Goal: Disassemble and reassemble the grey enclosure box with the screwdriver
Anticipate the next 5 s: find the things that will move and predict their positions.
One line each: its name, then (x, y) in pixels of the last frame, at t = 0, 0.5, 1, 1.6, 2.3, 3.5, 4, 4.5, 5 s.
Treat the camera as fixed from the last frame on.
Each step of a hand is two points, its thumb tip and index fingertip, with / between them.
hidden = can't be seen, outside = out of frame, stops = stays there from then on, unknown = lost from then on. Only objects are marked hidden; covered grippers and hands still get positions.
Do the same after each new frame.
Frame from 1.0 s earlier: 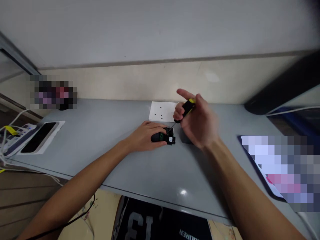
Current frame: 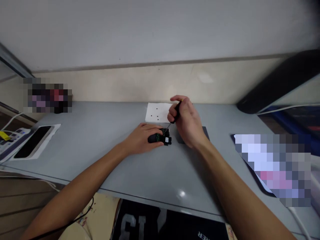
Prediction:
black and yellow screwdriver: (174, 114) (176, 116) (180, 118) (176, 117) (175, 115) (180, 114) (187, 105) (188, 103) (174, 111)
left hand: (163, 144)/(164, 137) (165, 144)/(165, 136) (165, 143)/(165, 136) (165, 143)/(165, 136) (165, 143)/(165, 136) (164, 143)/(165, 136) (164, 143)/(165, 136) (149, 121)/(148, 128) (150, 127)/(153, 125)
right hand: (185, 96)/(175, 103) (189, 94)/(179, 98) (188, 95)/(189, 109) (184, 100)/(179, 110) (180, 103)/(181, 107) (194, 92)/(176, 102) (204, 91)/(193, 98) (201, 95)/(193, 98) (191, 96)/(178, 107)

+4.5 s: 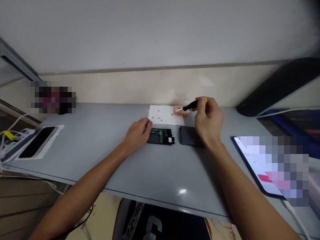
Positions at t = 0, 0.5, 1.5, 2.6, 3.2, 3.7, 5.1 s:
black and yellow screwdriver: (190, 106) (177, 113) (177, 112) (179, 111) (173, 116) (172, 117) (162, 113)
left hand: (152, 123)/(150, 129) (152, 128)/(156, 126) (153, 128)/(155, 129) (154, 126)/(155, 122) (152, 125)/(153, 128) (154, 126)/(153, 132) (153, 128)/(155, 131)
right hand: (202, 98)/(195, 101) (193, 99)/(180, 110) (192, 99)/(181, 109) (192, 98)/(184, 103) (181, 105)/(176, 107) (178, 107)/(173, 108) (165, 98)/(164, 107)

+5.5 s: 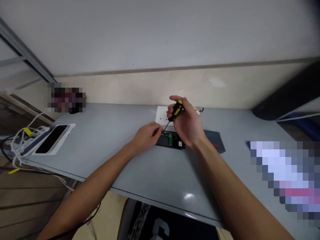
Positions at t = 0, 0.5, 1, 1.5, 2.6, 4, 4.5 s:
right hand: (185, 96)/(171, 100) (191, 93)/(174, 98) (190, 93)/(177, 99) (189, 95)/(177, 104) (190, 93)/(176, 102) (186, 98)/(177, 101) (192, 94)/(173, 98)

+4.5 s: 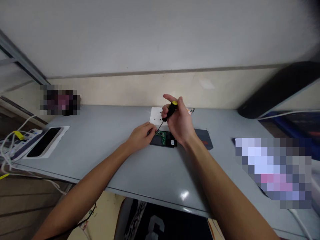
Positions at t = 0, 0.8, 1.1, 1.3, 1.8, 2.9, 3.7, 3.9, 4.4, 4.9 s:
black and yellow screwdriver: (169, 114) (165, 115) (166, 116) (167, 116) (168, 116) (166, 117) (171, 117) (197, 116) (206, 140) (188, 141)
grey enclosure cover: (202, 139) (202, 139) (202, 139) (202, 139) (202, 139) (202, 139) (202, 139) (199, 139) (195, 140) (176, 140)
left hand: (155, 130)/(157, 133) (154, 130)/(156, 133) (155, 129)/(157, 133) (155, 129)/(157, 133) (154, 129)/(156, 133) (155, 129)/(156, 133) (156, 128)/(157, 132) (156, 129)/(157, 133) (155, 148)/(159, 128) (159, 149)/(161, 126)
right hand: (180, 95)/(164, 99) (173, 99)/(164, 103) (170, 102)/(165, 107) (172, 101)/(163, 103) (179, 95)/(174, 109) (171, 101)/(171, 109) (164, 105)/(170, 108) (182, 104)/(181, 108) (205, 149)/(194, 136) (185, 151)/(176, 137)

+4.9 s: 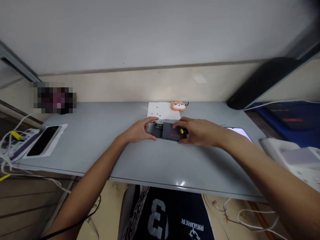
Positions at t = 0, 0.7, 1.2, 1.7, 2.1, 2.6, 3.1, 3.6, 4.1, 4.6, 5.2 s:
black and yellow screwdriver: (183, 131) (197, 106) (182, 110) (182, 108) (189, 107) (187, 109) (186, 110) (182, 111) stops
grey enclosure base with circuit board: (161, 131) (166, 133) (167, 130) (166, 125) stops
grey enclosure cover: (173, 131) (168, 130) (168, 128) (167, 119) stops
left hand: (157, 140)/(159, 120) (161, 142)/(164, 122) (160, 129)/(161, 126) (157, 119)/(158, 125) (160, 125)/(158, 119) (160, 126)/(158, 118) (158, 126)/(156, 116) (158, 125)/(158, 118) (159, 125)/(158, 121) (157, 122)/(158, 122) (156, 121)/(157, 121)
right hand: (181, 140)/(172, 129) (185, 101)/(182, 101) (190, 97)/(184, 108) (189, 96)/(183, 107) (203, 91)/(193, 104) (198, 94)/(192, 106) (196, 95)/(190, 106) (189, 97)/(183, 108) stops

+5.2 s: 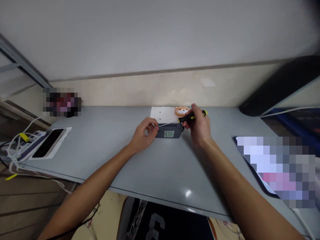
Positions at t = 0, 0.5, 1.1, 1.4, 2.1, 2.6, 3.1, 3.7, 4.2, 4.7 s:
black and yellow screwdriver: (186, 118) (186, 118) (185, 119) (185, 118) (184, 118) (185, 119) (186, 118) (183, 115) (185, 115) (198, 116)
grey enclosure base with circuit board: (169, 132) (169, 132) (169, 132) (169, 132) (169, 132) (169, 132) (168, 132) (168, 135) (165, 134) (162, 133)
left hand: (158, 128)/(158, 128) (158, 128)/(158, 129) (158, 128)/(157, 128) (159, 131)/(158, 128) (159, 128)/(158, 125) (158, 128)/(162, 125) (158, 127)/(162, 126) (158, 130)/(161, 128) (156, 131)/(159, 126) (161, 134)/(168, 125)
right hand: (193, 103)/(187, 114) (194, 103)/(187, 114) (193, 103)/(187, 115) (194, 103)/(186, 114) (193, 103)/(186, 115) (194, 103)/(187, 114) (196, 102)/(189, 114) (185, 107)/(184, 114) (191, 104)/(187, 114) (204, 102)/(203, 111)

